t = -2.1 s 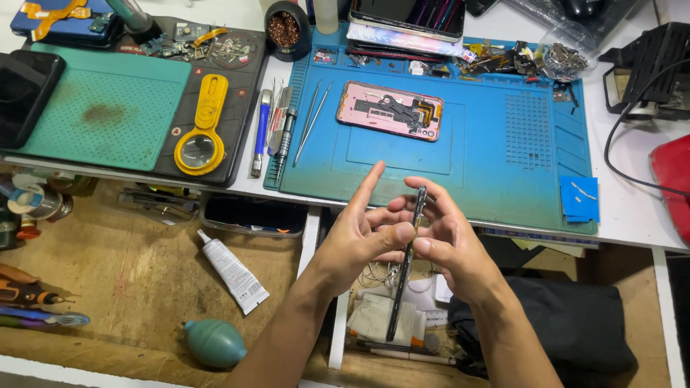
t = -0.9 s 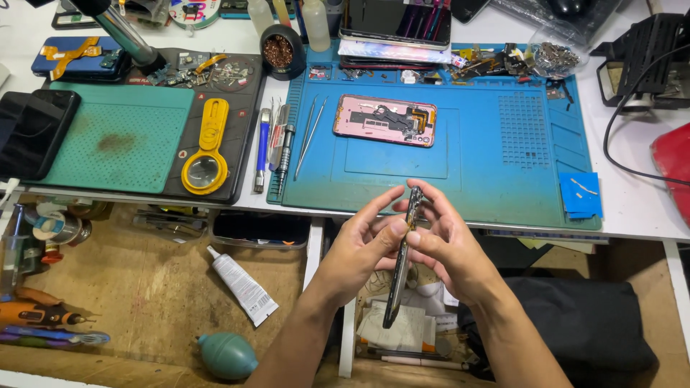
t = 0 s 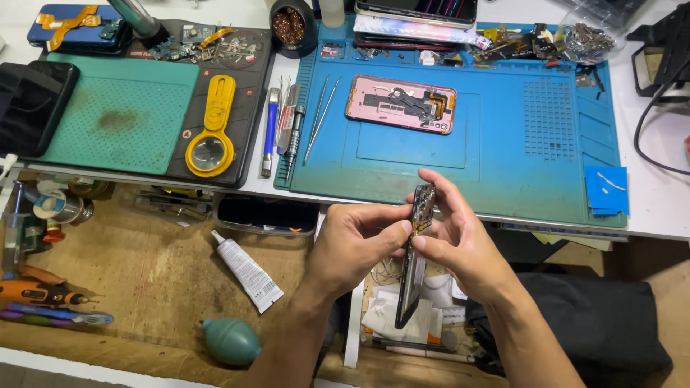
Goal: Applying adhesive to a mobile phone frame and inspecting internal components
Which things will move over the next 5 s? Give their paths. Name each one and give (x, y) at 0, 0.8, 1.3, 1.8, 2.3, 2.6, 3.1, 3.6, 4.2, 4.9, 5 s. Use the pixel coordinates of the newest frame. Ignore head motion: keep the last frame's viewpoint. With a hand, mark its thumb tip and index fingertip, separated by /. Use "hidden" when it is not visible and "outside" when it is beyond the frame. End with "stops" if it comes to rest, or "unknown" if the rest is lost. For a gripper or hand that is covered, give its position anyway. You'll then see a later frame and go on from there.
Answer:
right hand: (412, 245)/(422, 174) (408, 246)/(421, 174) (409, 250)/(420, 177) (427, 244)/(418, 178) (411, 263)/(419, 177) (400, 279)/(421, 176) (396, 280)/(419, 178) (394, 274)/(417, 178) (395, 265)/(413, 181) stops

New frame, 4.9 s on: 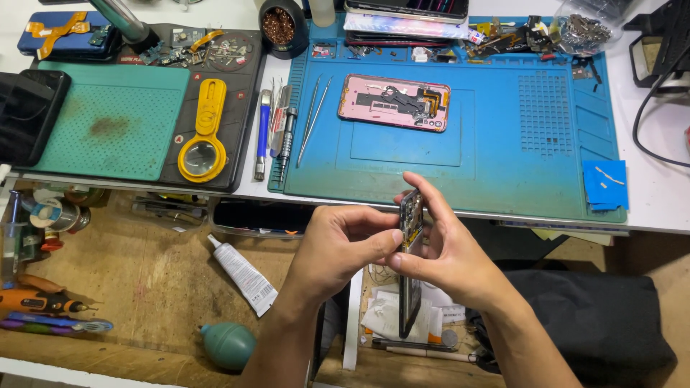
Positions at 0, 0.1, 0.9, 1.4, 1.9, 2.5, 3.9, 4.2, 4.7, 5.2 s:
black smartphone with exposed internals: (410, 262) (410, 262) (412, 260) (412, 260) (413, 260) (415, 260) (416, 260) (416, 260) (416, 256) (431, 241)
left hand: (406, 235)/(405, 222) (406, 235)/(405, 221) (406, 235)/(407, 221) (405, 235)/(405, 222) (404, 235)/(405, 222) (410, 241)/(410, 222) (408, 240)/(414, 221) (401, 222)/(410, 215) (315, 186)/(340, 213) (454, 291)/(429, 190)
right hand: (387, 269)/(406, 180) (386, 269)/(405, 180) (388, 268)/(408, 180) (389, 267)/(408, 178) (390, 266)/(410, 178) (391, 265)/(410, 177) (393, 265)/(411, 174) (394, 262)/(411, 177) (399, 247)/(421, 173) (418, 223)/(447, 153)

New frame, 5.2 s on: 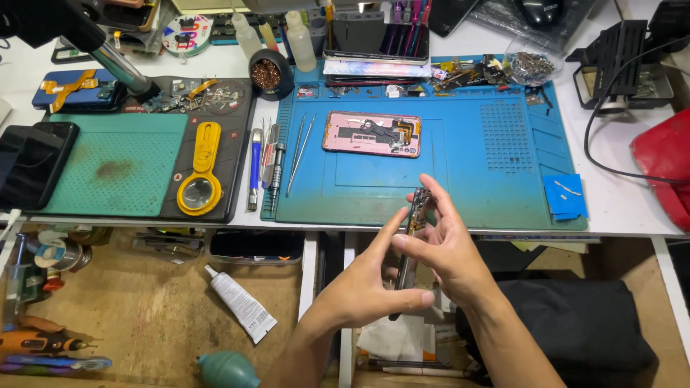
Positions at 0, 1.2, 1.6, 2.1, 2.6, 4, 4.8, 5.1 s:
black smartphone with exposed internals: (410, 254) (396, 250) (399, 247) (403, 246) (399, 252) stops
left hand: (430, 297)/(406, 209) (423, 289)/(396, 203) (419, 289)/(396, 200) (386, 245)/(396, 217) (390, 248)/(392, 226) (390, 252)/(392, 233) (387, 253)/(393, 241) (386, 252)/(390, 249)
right hand: (397, 238)/(421, 176) (481, 196)/(425, 199) (397, 260)/(391, 188) (398, 252)/(383, 207) (392, 261)/(384, 194) (389, 267)/(402, 183) stops

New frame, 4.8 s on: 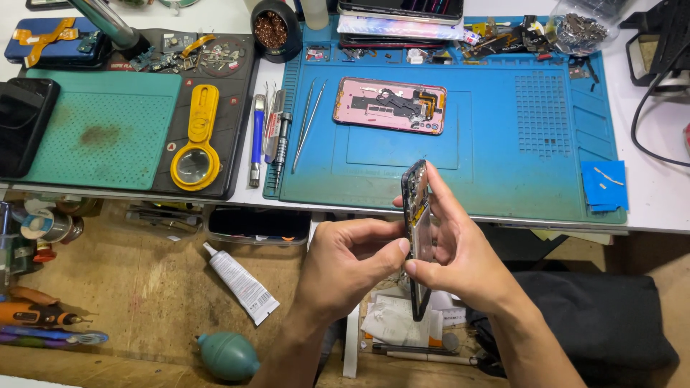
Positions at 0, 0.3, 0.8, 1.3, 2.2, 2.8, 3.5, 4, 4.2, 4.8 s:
left hand: (405, 245)/(412, 232) (404, 244)/(409, 241) (398, 240)/(404, 245) (399, 241)/(400, 246) (405, 235)/(406, 221) (401, 230)/(405, 223) (400, 233)/(402, 230) (400, 233)/(402, 232) (399, 230)/(403, 233) (395, 230)/(398, 230)

